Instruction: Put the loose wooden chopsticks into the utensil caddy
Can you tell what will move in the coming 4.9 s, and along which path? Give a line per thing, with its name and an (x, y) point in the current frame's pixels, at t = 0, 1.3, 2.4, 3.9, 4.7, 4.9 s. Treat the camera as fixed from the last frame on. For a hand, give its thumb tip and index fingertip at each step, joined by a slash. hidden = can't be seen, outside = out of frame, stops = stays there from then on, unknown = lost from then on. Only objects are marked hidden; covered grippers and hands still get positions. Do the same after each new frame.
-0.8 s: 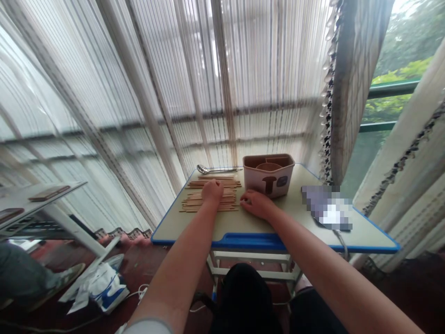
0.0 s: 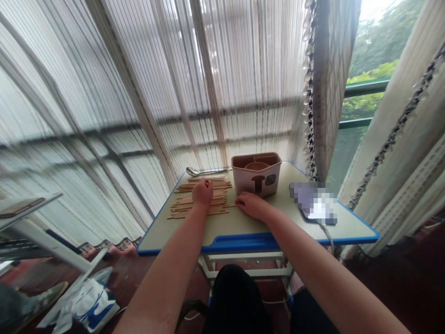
wooden chopstick: (211, 208) (255, 183) (246, 187) (240, 143) (246, 160) (244, 160)
left hand: (210, 182)/(210, 184) (208, 178)/(210, 184) (211, 180)/(212, 186) (219, 181)/(217, 190) stops
right hand: (239, 204)/(236, 206) (268, 172)/(266, 166) (247, 186)/(244, 186) (240, 147)/(240, 147) (245, 155)/(242, 154) (246, 155)/(238, 152)

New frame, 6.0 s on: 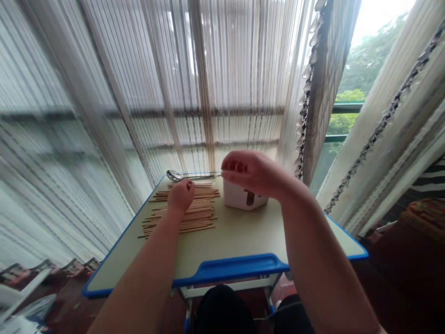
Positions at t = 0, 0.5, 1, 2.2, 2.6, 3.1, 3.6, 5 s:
wooden chopstick: hidden (194, 215) (204, 213) (227, 195) (230, 195) (252, 140) (235, 144) (236, 171)
left hand: (193, 182)/(193, 185) (199, 190)/(198, 192) (205, 192)/(204, 193) (204, 190)/(202, 195) (207, 192)/(204, 198) (212, 193)/(208, 200) (214, 195)/(211, 201) (210, 192)/(205, 199)
right hand: (224, 173)/(222, 172) (215, 217)/(215, 216) (227, 203)/(225, 201) (249, 191)/(249, 190) (236, 193)/(232, 192) (252, 136)/(248, 144) (234, 138)/(235, 141) (237, 167)/(238, 166)

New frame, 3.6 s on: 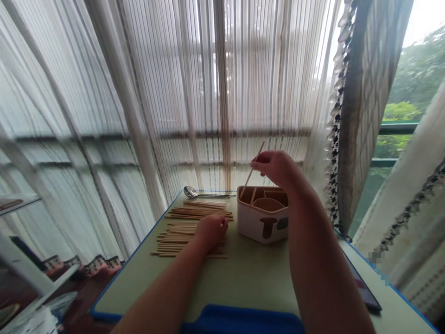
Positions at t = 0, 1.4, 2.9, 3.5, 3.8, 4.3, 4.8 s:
wooden chopstick: (252, 171) (252, 201) (256, 197) stops
wooden chopstick: (189, 256) (189, 256) (189, 256) (188, 257) (201, 252) (206, 261) (226, 244)
left hand: (227, 221)/(223, 227) (223, 217)/(218, 225) (208, 210)/(205, 214) (209, 214)/(206, 217) (210, 213)/(206, 216) (213, 214)/(209, 218) (213, 213)/(210, 219)
right hand: (251, 165)/(252, 168) (253, 197)/(255, 196) (220, 251)/(220, 244) (223, 260)/(224, 255) (238, 250)/(238, 252) (237, 257)/(234, 246) (247, 237)/(247, 237)

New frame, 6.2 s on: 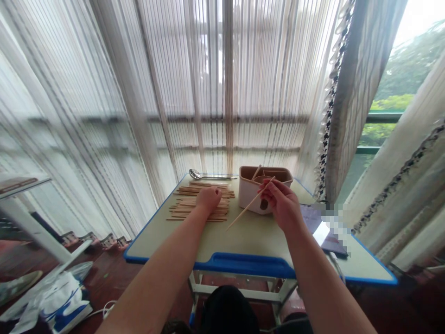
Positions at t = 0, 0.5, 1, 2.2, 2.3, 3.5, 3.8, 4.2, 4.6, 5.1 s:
wooden chopstick: (250, 203) (263, 152) (255, 169) (257, 173) (257, 173) hidden hidden hidden hidden hidden
wooden chopstick: hidden hidden hidden hidden hidden (221, 185) (220, 184) (216, 180) (266, 131) (262, 163)
left hand: (220, 190)/(217, 194) (222, 191)/(219, 192) (219, 189)/(216, 193) (204, 185)/(202, 187) (204, 185)/(201, 186) (207, 183)/(206, 188) (205, 182)/(205, 189) (202, 179)/(205, 187) (208, 180)/(208, 189) (210, 180)/(208, 189)
right hand: (271, 181)/(265, 178) (276, 117)/(274, 120) (258, 160)/(258, 159) (228, 212)/(224, 209) (229, 213)/(227, 210) (233, 180)/(231, 181) (227, 174)/(224, 178) (214, 169)/(217, 175) (270, 121)/(267, 130) (260, 155)/(262, 158)

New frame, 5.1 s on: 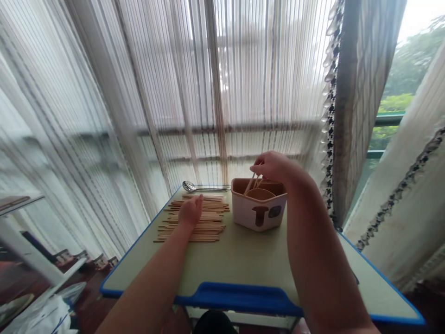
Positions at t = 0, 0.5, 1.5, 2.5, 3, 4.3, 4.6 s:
wooden chopstick: (251, 183) (245, 190) stops
right hand: (252, 169)/(255, 172) (239, 186)/(248, 169) (222, 204)/(216, 199) (222, 229)/(218, 225) (224, 228)/(221, 224) (227, 228)/(223, 226) (223, 222)/(221, 223)

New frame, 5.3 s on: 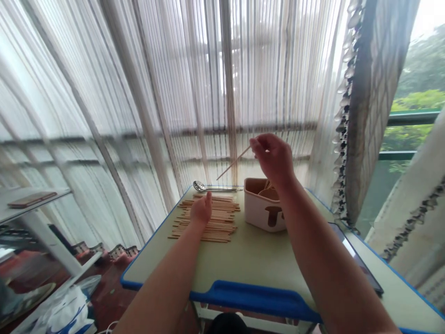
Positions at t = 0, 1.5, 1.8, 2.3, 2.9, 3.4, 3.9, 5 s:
wooden chopstick: (235, 161) (267, 180) (258, 181) (258, 181) (258, 181) hidden hidden hidden
wooden chopstick: hidden hidden hidden hidden (210, 224) (221, 199) (264, 157) (260, 182)
left hand: (209, 193)/(212, 204) (214, 194)/(213, 205) (214, 194)/(213, 205) (206, 196)/(206, 201) (208, 198)/(208, 204) (206, 193)/(205, 194) (212, 195)/(211, 201) (207, 194)/(207, 200)
right hand: (254, 141)/(252, 145) (268, 169)/(277, 179) (262, 171)/(272, 181) (233, 218)/(230, 219) (234, 232)/(229, 227) (237, 187)/(238, 193) (286, 128)/(281, 128) (230, 238)/(226, 234)

